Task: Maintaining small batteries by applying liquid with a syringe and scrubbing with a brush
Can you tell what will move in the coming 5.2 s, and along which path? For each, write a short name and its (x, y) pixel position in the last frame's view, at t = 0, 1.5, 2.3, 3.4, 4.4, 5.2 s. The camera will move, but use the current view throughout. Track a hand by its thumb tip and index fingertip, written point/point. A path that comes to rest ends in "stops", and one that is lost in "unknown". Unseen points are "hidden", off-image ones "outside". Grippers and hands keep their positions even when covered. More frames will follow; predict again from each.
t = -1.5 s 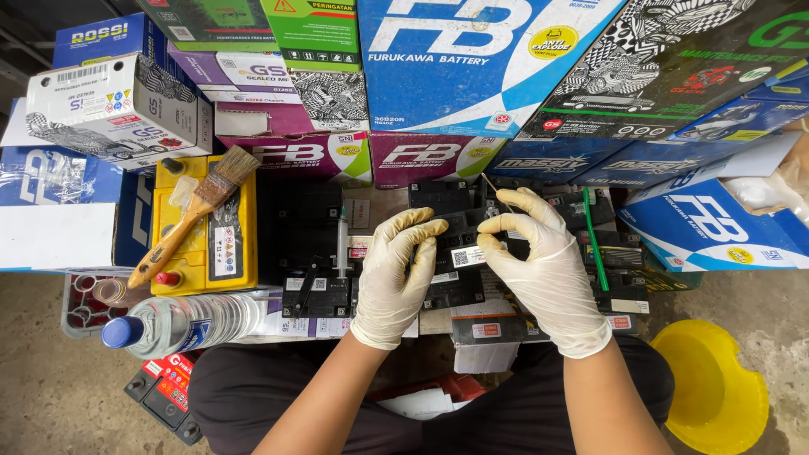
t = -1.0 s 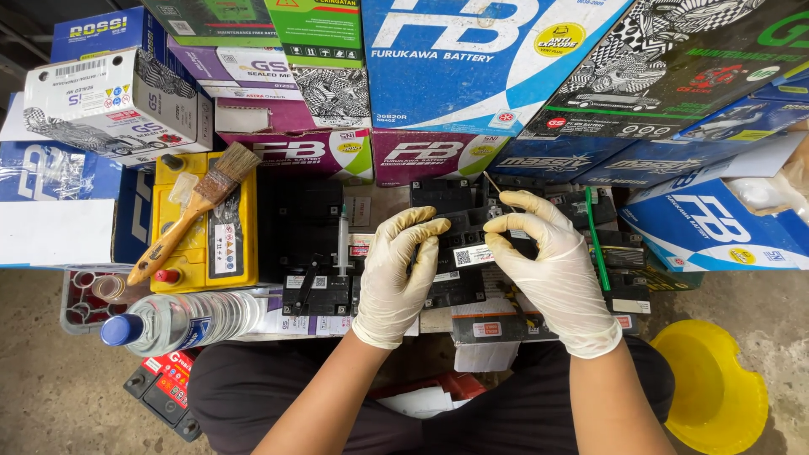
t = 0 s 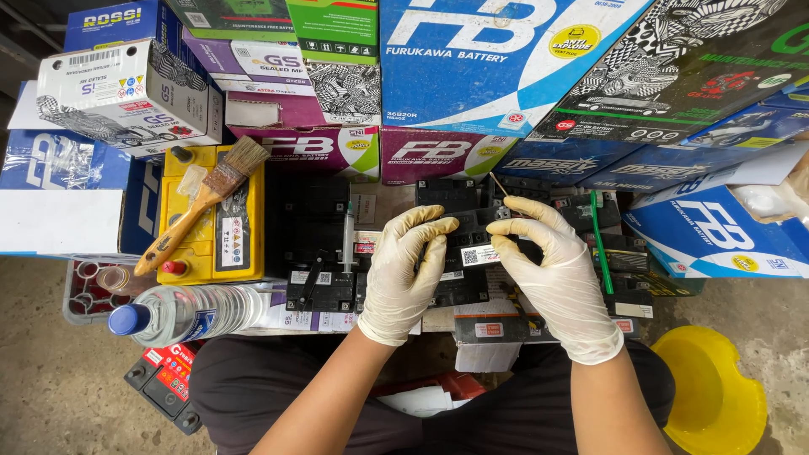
small black battery with white QR sticker and red warning label: (468, 243) (467, 243) (467, 242) (466, 245) (475, 242) (486, 241)
left hand: (439, 236)/(453, 222) (439, 236)/(453, 222) (439, 236)/(452, 222) (394, 291)/(398, 275) (396, 271)/(398, 261) (466, 241)/(479, 232)
right hand: (497, 240)/(491, 226) (498, 235)/(498, 231) (501, 248)/(493, 236) (505, 267)/(492, 232) (494, 273)/(524, 222) (490, 278)/(513, 222)

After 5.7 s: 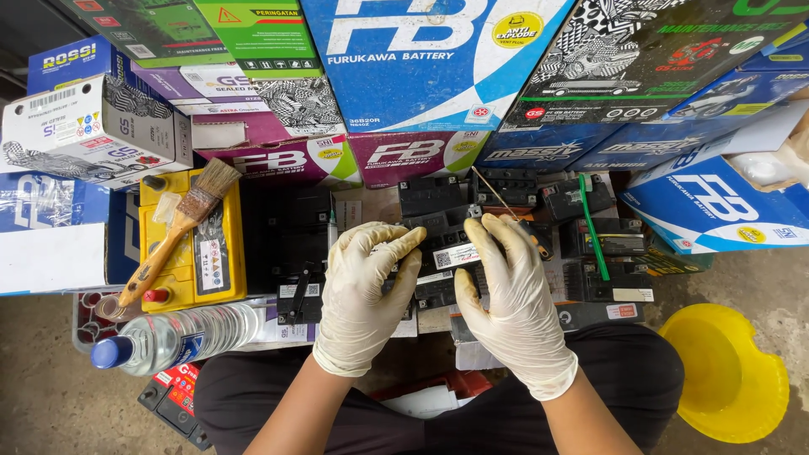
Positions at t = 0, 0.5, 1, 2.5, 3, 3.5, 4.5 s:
left hand: (415, 252)/(423, 231) (413, 255)/(411, 229) (377, 284)/(383, 264) (448, 243)/(454, 226) (451, 247)/(455, 224) (424, 253)/(430, 224) (309, 317)/(306, 290)
right hand: (463, 272)/(465, 222) (457, 266)/(426, 240) (449, 264)/(433, 245) (459, 277)/(487, 218) (466, 276)/(480, 223) (464, 272)/(469, 231) (468, 265)/(450, 242)

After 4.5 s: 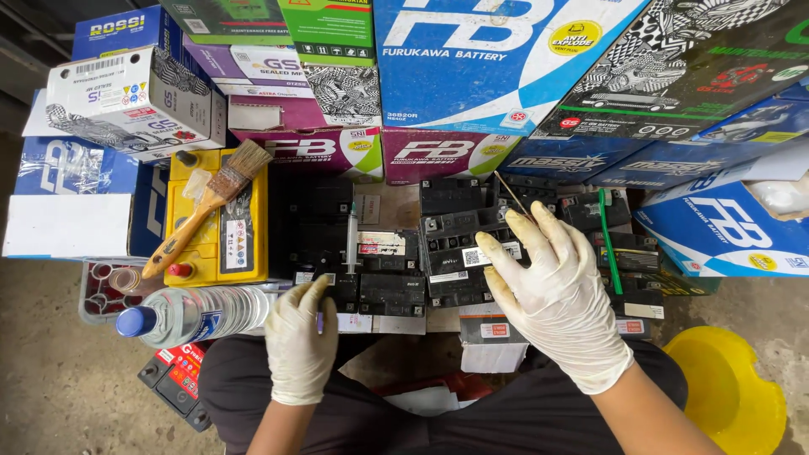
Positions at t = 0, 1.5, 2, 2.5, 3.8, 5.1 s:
green toothbrush: (609, 243) (609, 243) (609, 243) (609, 243) (605, 230) (512, 254)
black plastic battery cover strip: (316, 274) (466, 279) (480, 240) (473, 236) (477, 235) (470, 237)
left hand: (326, 302)/(325, 275) (407, 300)/(417, 266) (436, 235)/(435, 187) (435, 233)/(422, 185) (439, 239)/(437, 207) (433, 237)/(438, 206)
right hand: (497, 261)/(482, 236) (514, 289)/(522, 246) (515, 233)/(520, 219) (507, 232)/(512, 207) (603, 241)/(620, 226) (523, 304)/(527, 264)

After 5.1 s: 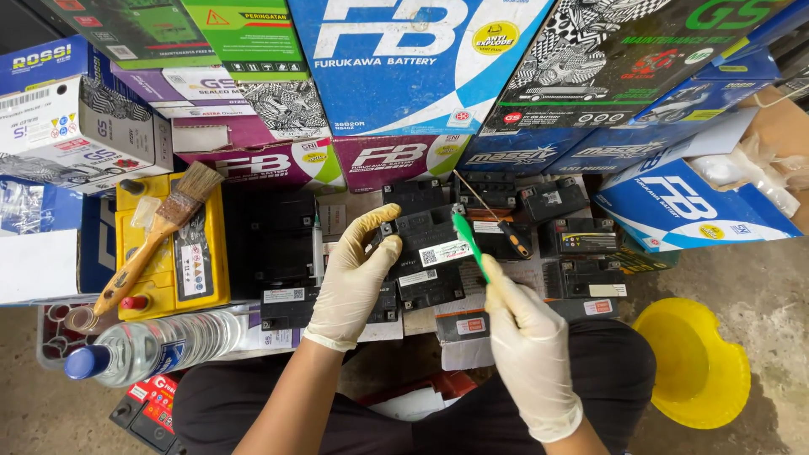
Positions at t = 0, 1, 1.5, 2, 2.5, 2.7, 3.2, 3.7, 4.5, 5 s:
green toothbrush: (475, 250) (424, 248) (405, 250) (434, 252) (417, 293) (469, 277) (421, 290) (436, 281) (452, 246) (415, 254)
left hand: (395, 241)/(398, 210) (386, 246)/(371, 199) (385, 247)/(372, 201) (387, 246)/(376, 204) (386, 243)/(389, 207) (387, 243)/(390, 208) (387, 242)/(392, 210) (387, 244)/(392, 212) (385, 245)/(388, 210) (385, 246)/(380, 210)
right hand: (489, 298)/(488, 259) (446, 285)/(435, 248) (424, 284)/(412, 248) (448, 292)/(442, 248) (432, 330)/(421, 293) (482, 318)/(478, 281) (435, 328)/(435, 298) (452, 319)/(451, 286) (465, 287)/(461, 244) (434, 290)/(424, 251)

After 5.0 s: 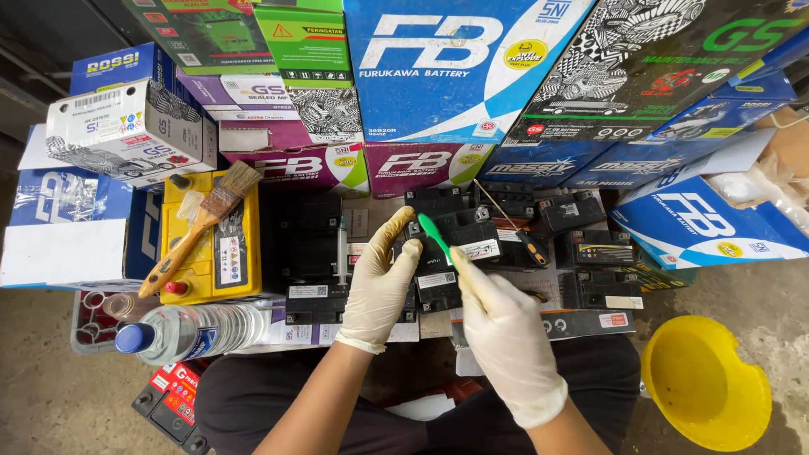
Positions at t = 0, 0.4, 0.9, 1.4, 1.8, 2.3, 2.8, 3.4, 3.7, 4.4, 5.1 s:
green toothbrush: (445, 250) (453, 254) (496, 264) (480, 289) (483, 289) (518, 284) (528, 236) (498, 206) (498, 185) (488, 190) (464, 245)
black plastic battery cover strip: (456, 235) (459, 236) (457, 235) (460, 236) (467, 235) (462, 233) (458, 216) (452, 210) (449, 201) hidden hidden
left hand: (415, 243)/(411, 210) (414, 242)/(412, 211) (415, 242)/(415, 210) (417, 245)/(433, 210) (420, 251)/(452, 227) (443, 278)/(450, 226) (445, 258)/(444, 207) (442, 299)/(435, 201) (448, 282)/(436, 197) (453, 298)/(433, 218) (446, 286)/(425, 204)
right hand: (461, 286)/(454, 248) (470, 292)/(459, 252) (506, 302)/(506, 268) (493, 321)/(495, 293) (502, 306)/(496, 289) (527, 310)/(530, 289) (496, 268)/(518, 228) (480, 231)/(481, 199) (486, 216)/(481, 188) (489, 223)/(486, 211) (477, 287)/(473, 249)

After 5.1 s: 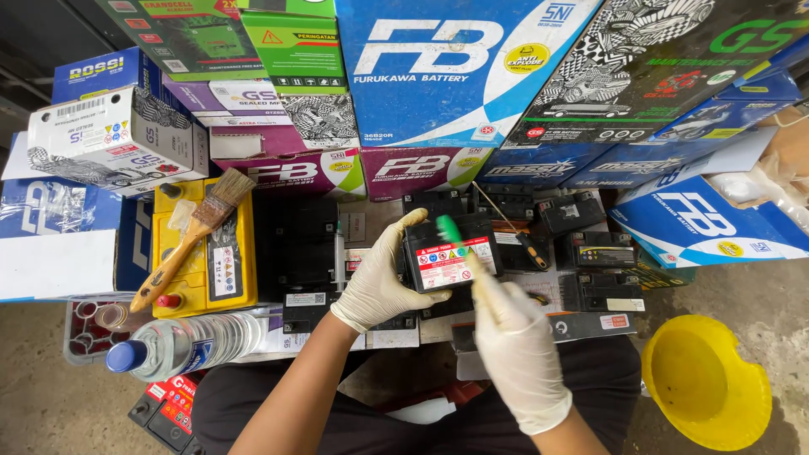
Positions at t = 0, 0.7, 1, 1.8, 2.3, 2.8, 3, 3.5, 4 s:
green toothbrush: (463, 253) (427, 272) (434, 276) (427, 282) (440, 284) (502, 288) (497, 259) (419, 309) (426, 293)
right hand: (477, 296)/(473, 257) (456, 314)/(439, 279) (453, 320)/(442, 282) (445, 325)/(437, 286) (463, 332)/(451, 289) (519, 333)/(516, 296) (508, 303)/(508, 264) (445, 341)/(431, 312) (448, 331)/(437, 296)

